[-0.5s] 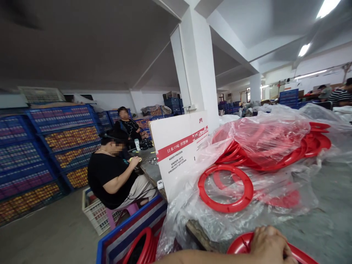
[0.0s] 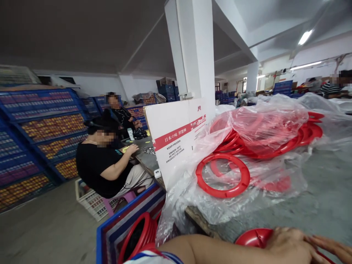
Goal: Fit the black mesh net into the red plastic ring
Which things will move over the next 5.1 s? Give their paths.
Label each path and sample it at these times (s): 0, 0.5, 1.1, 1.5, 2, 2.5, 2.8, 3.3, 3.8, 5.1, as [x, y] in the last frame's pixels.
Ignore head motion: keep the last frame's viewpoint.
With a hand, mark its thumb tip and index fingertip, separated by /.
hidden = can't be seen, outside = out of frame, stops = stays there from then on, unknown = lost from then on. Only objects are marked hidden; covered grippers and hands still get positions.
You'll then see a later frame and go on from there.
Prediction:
red plastic ring: [278, 255] outside outside outside outside outside outside outside outside outside
left hand: outside [318, 259]/[316, 261] [307, 251]/[312, 256] [306, 246]/[310, 252] [307, 245]/[310, 251] [306, 244]/[310, 251] [286, 231]/[298, 240] [288, 245]/[301, 253] outside/[299, 255] [301, 240]/[304, 244]

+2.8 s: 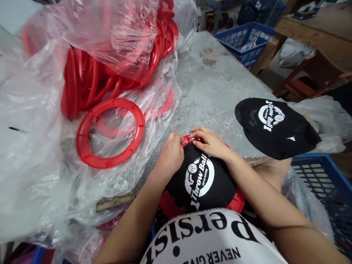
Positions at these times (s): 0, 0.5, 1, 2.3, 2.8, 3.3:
left hand: [178, 144]/[185, 143] [182, 151]/[188, 149] [191, 152]/[188, 149] [187, 140]/[188, 141] [185, 138]/[187, 141] [179, 143]/[185, 141]
right hand: [195, 142]/[189, 139] [191, 143]/[192, 143] [195, 138]/[197, 139] [196, 137]/[195, 139] [195, 136]/[195, 138] [191, 140]/[184, 138]

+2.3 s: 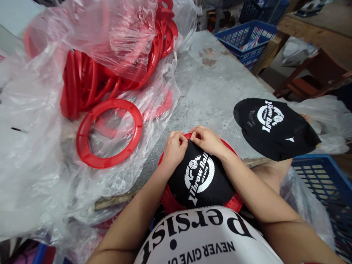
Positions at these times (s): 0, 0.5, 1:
left hand: [184, 140]/[186, 142] [183, 139]/[185, 141] [177, 144]/[182, 142]
right hand: [194, 138]/[192, 140] [193, 137]/[193, 139] [188, 141]/[182, 138]

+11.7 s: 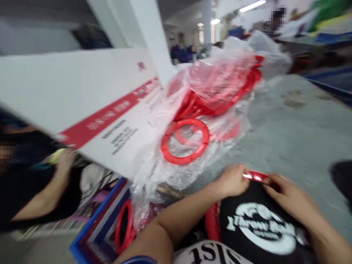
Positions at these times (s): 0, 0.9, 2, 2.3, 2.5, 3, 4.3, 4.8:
left hand: [247, 180]/[249, 177] [251, 180]/[252, 176] [254, 174]/[254, 177] [250, 176]/[253, 175] [246, 179]/[251, 176] [246, 176]/[248, 178] [243, 173]/[245, 176] [242, 172]/[244, 174]

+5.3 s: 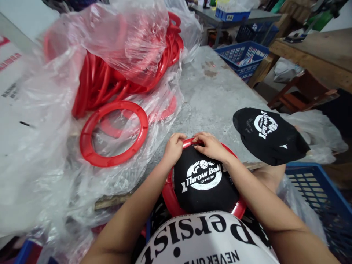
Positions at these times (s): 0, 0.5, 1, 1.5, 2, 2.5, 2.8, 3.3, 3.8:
left hand: [180, 142]/[186, 138] [189, 147]/[189, 143] [194, 147]/[196, 147] [194, 146]/[195, 147] [194, 143]/[195, 146] [190, 142]/[194, 143] [187, 155]/[187, 155] [199, 151]/[197, 144] [199, 147]/[200, 148]
right hand: [196, 146]/[194, 143] [205, 140]/[203, 139] [204, 145]/[202, 144] [201, 144]/[201, 145] [201, 143]/[202, 144] [202, 141]/[202, 143] [209, 141]/[209, 143] [216, 143]/[216, 139] [217, 146]/[216, 141]

